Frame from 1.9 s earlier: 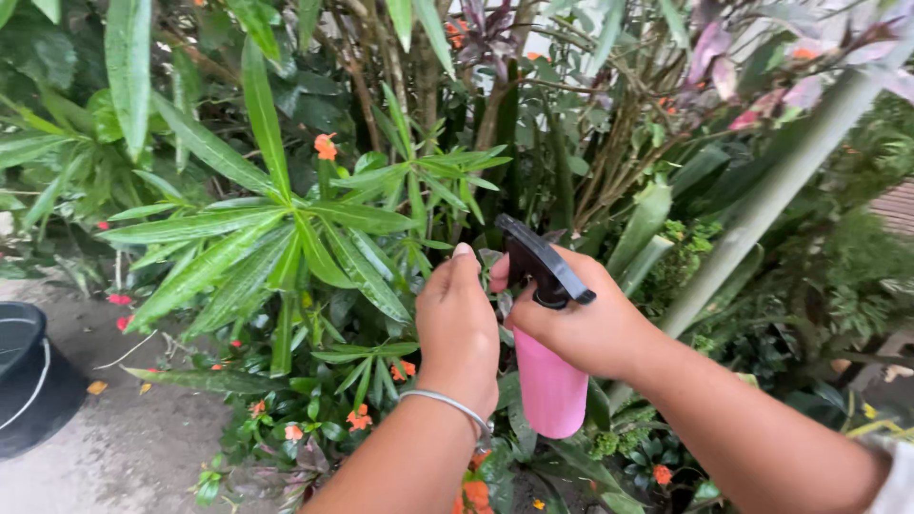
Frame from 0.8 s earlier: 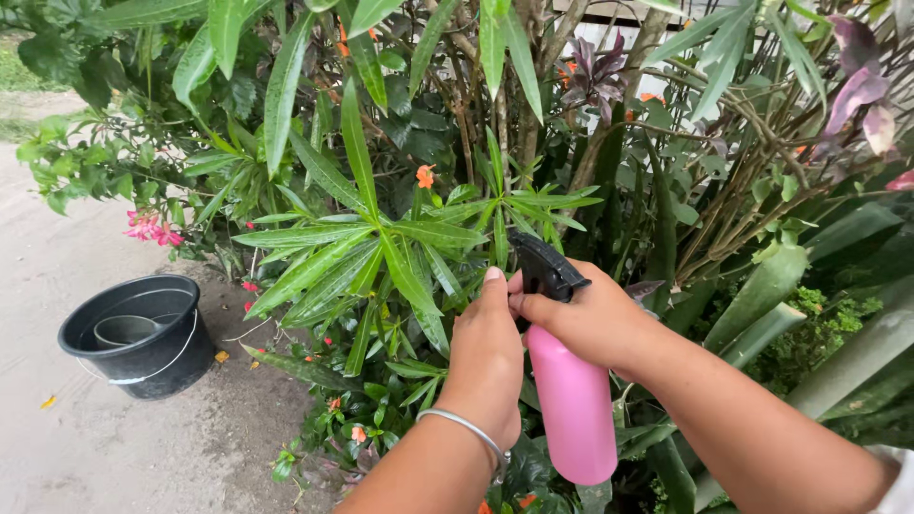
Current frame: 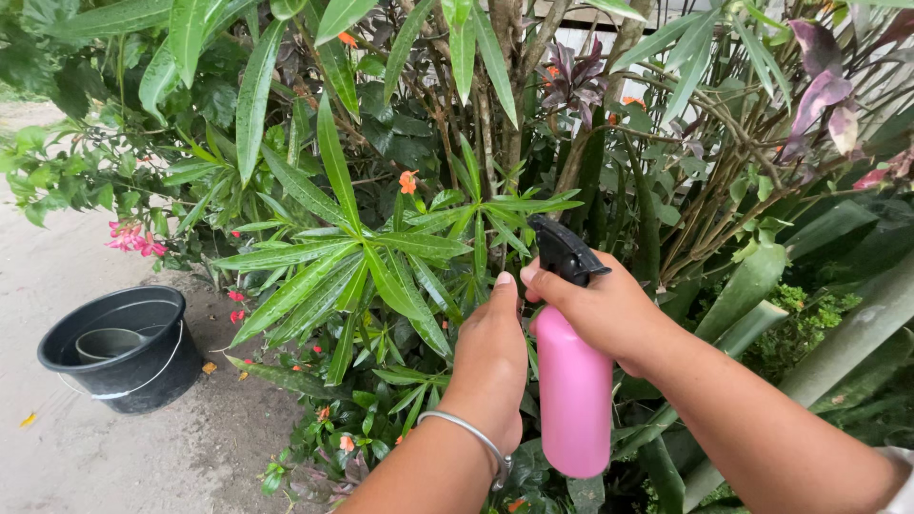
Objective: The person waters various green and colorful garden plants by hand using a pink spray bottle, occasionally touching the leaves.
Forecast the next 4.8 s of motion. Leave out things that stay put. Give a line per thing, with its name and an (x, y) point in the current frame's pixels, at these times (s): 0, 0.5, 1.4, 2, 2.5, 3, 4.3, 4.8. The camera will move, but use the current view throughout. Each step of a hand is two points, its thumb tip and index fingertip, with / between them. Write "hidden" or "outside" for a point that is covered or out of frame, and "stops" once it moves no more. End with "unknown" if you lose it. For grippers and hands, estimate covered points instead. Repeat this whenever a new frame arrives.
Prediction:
pink spray bottle: (573, 360) (591, 372) (590, 326) (592, 335) (602, 324) (611, 319) (594, 400) (586, 395)
left hand: (500, 279)/(525, 294) (496, 279)/(525, 305) (496, 272)/(521, 297) (496, 277)/(522, 303) (504, 281)/(528, 305) (499, 280)/(523, 304) (476, 297)/(479, 319) (501, 315)/(469, 325)
right hand: (528, 275)/(528, 283) (563, 287)/(556, 291) (540, 245)/(549, 264) (557, 265)/(553, 263) (563, 242)/(565, 253) (570, 234)/(574, 248) (535, 361)/(530, 356) (532, 354)/(530, 348)

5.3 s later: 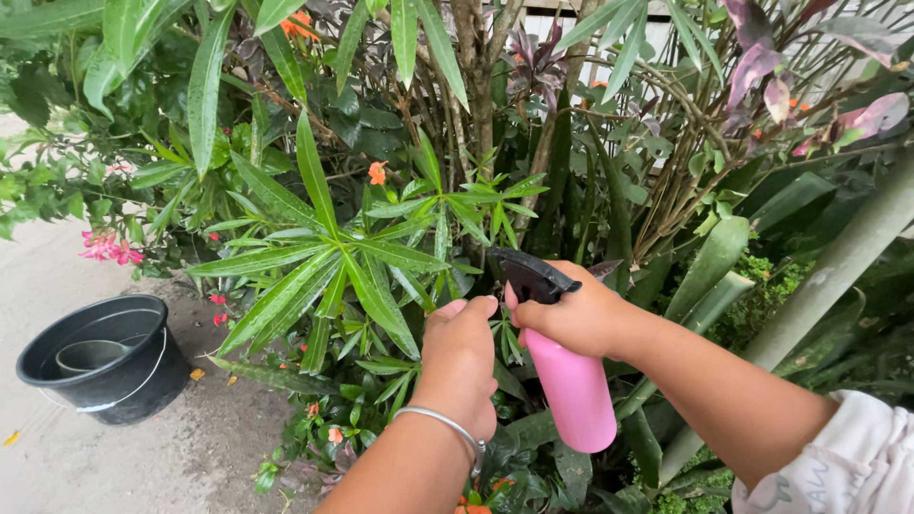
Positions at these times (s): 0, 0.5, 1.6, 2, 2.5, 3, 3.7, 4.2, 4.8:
pink spray bottle: (566, 360) (565, 343) (574, 326) (575, 339) (593, 372) (644, 352) (698, 329) (745, 355) (786, 362)
left hand: (490, 299)/(465, 308) (486, 285)/(475, 301) (482, 278)/(487, 298) (483, 280)/(489, 296) (504, 289)/(510, 300) (687, 325)/(654, 303) (766, 384)/(708, 322) (479, 74)/(514, 97) outside
right hand: (516, 316)/(512, 308) (513, 300)/(508, 291) (550, 260)/(541, 252) (550, 275)/(541, 261) (561, 308)/(552, 301) (623, 269)/(616, 262) (673, 286)/(659, 260) (742, 281)/(708, 256) (755, 305)/(725, 263)

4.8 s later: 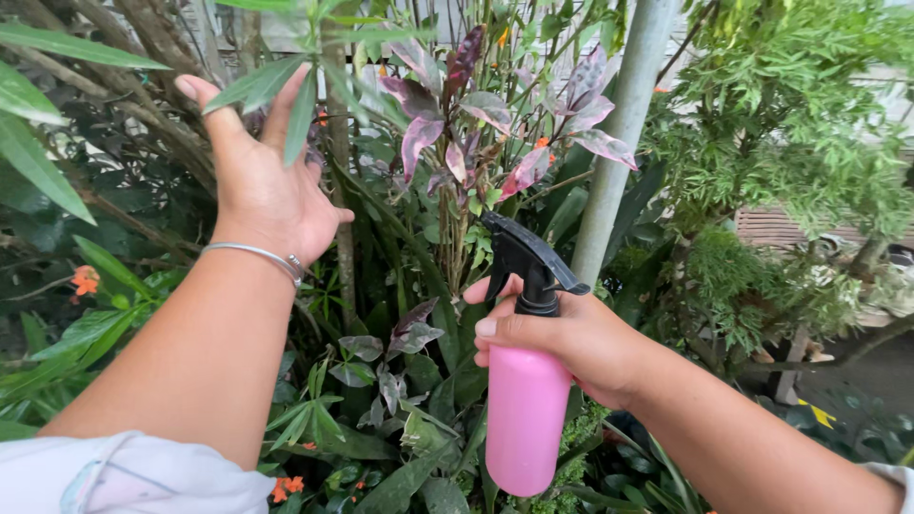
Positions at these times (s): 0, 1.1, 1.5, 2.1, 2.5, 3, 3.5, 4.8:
pink spray bottle: (527, 374) (512, 392) (508, 394) (514, 413) (528, 402) (549, 419) (537, 431) (548, 431)
branch with narrow green leaves: (314, 46) (390, 218) (391, 215) (391, 224) (392, 230) (405, 250) (407, 244) (415, 254)
left hand: (176, 89)/(304, 74) (295, 162)/(377, 199) (297, 160)/(375, 197) (300, 166)/(369, 205) (302, 171)/(368, 210) (318, 186)/(389, 222) (322, 184)/(391, 222) (360, 200)/(392, 226)
right hand: (489, 333)/(474, 297) (460, 356)/(462, 334) (456, 359)/(456, 342) (466, 369)/(460, 348) (490, 364)/(482, 337) (497, 401)/(496, 377) (481, 415)/(487, 393) (488, 395)/(487, 374)

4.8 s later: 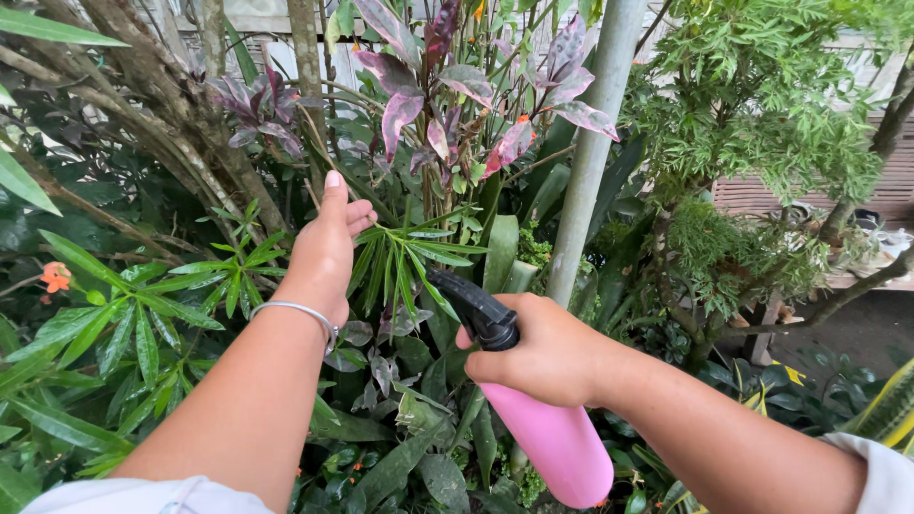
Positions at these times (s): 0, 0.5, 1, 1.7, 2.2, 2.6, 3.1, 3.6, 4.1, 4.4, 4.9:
pink spray bottle: (533, 405) (556, 401) (548, 411) (521, 394) (520, 379) (536, 393) (554, 412) (536, 412) (529, 413) (521, 397) (520, 389)
left hand: (333, 182)/(369, 209) (324, 182)/(368, 207) (325, 180)/(372, 207) (327, 180)/(373, 209) (323, 183)/(373, 212) (321, 185)/(372, 212) (313, 183)/(373, 211) (313, 188)/(372, 213) (313, 189)/(371, 212) (312, 192)/(371, 216) (302, 193)/(368, 216)
right hand: (472, 373)/(471, 353) (505, 368)/(501, 352) (491, 396)/(486, 373) (460, 364)/(468, 350) (463, 341)/(458, 326) (483, 348)/(476, 332) (503, 390)/(492, 368) (482, 402)/(468, 375) (469, 399)/(468, 373) (466, 375)/(475, 359) (464, 364)/(467, 350)

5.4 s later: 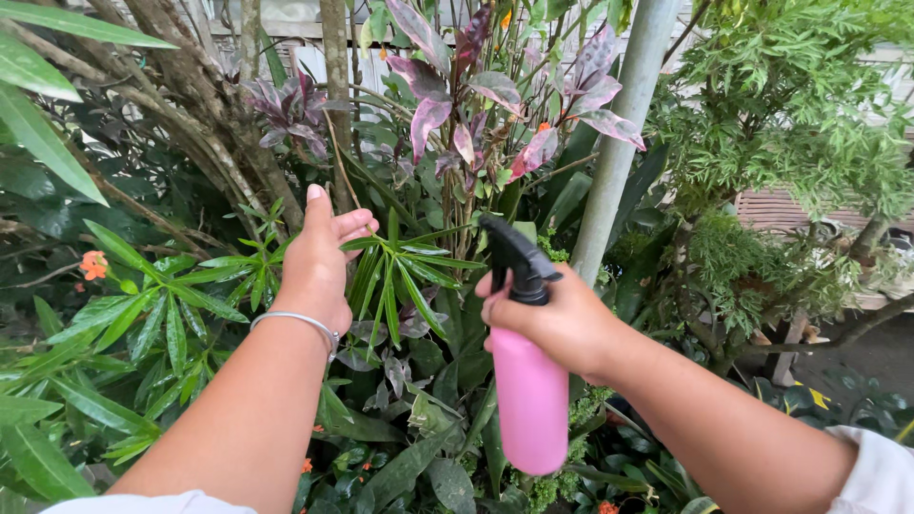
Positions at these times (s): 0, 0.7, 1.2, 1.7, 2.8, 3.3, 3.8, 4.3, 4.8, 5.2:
pink spray bottle: (528, 357) (544, 316) (546, 325) (551, 322) (590, 325) (596, 326) (515, 313) (526, 306) (521, 276) (535, 272)
branch with narrow green leaves: (390, 247) (372, 225) (377, 193) (325, 94) stops
left hand: (316, 191)/(375, 217) (375, 183)/(342, 183) (349, 176)/(288, 167) (400, 288)/(372, 292) (589, 238)/(553, 251) (558, 221)/(543, 246) (479, 182)/(469, 214) (466, 171)/(473, 218) (484, 126)/(475, 173) (546, 109)/(505, 172)
right hand: (488, 315)/(485, 298) (510, 283)/(510, 266) (517, 273)/(514, 256) (520, 262)/(528, 250) (628, 415)/(584, 321) (658, 434)/(609, 328) (650, 404)/(609, 349) (661, 402)/(620, 357) (696, 406)/(652, 360) (719, 402)/(671, 351)

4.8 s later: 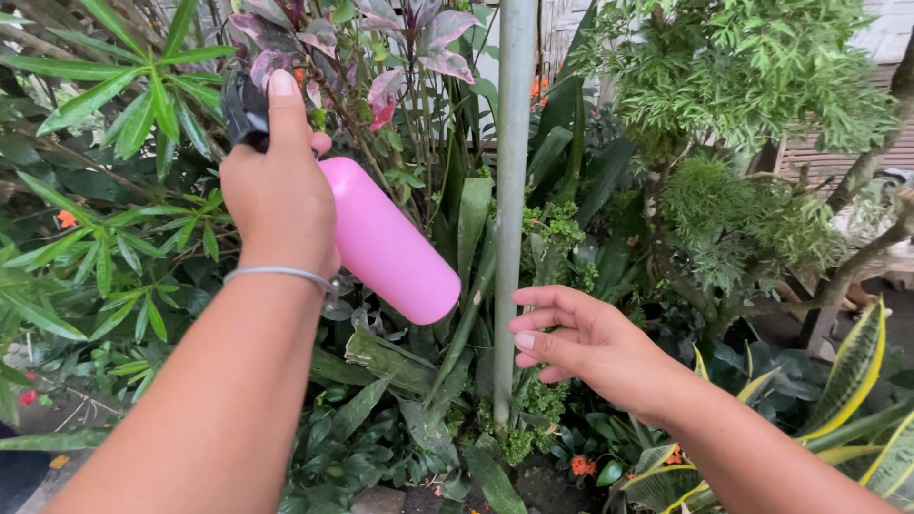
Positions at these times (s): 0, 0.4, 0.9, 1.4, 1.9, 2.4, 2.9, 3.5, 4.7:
pink spray bottle: (360, 217) (376, 214) (385, 206) (388, 231) (409, 262) (404, 267) (492, 338) (489, 254) (489, 208)
left hand: (276, 80)/(309, 126) (341, 62)/(342, 125) (316, 63)/(350, 124) (314, 107)/(343, 150) (353, 148)/(372, 181) (343, 161)/(354, 182) (502, 232)/(480, 240) (510, 229)/(457, 173) (432, 227)/(434, 224)
right hand: (533, 338)/(517, 301) (551, 334)/(534, 293) (552, 334)/(535, 294) (558, 346)/(541, 316) (560, 350)/(543, 338) (557, 354)/(541, 344) (472, 337)/(461, 286) (462, 193)/(458, 200) (465, 135)/(459, 150)

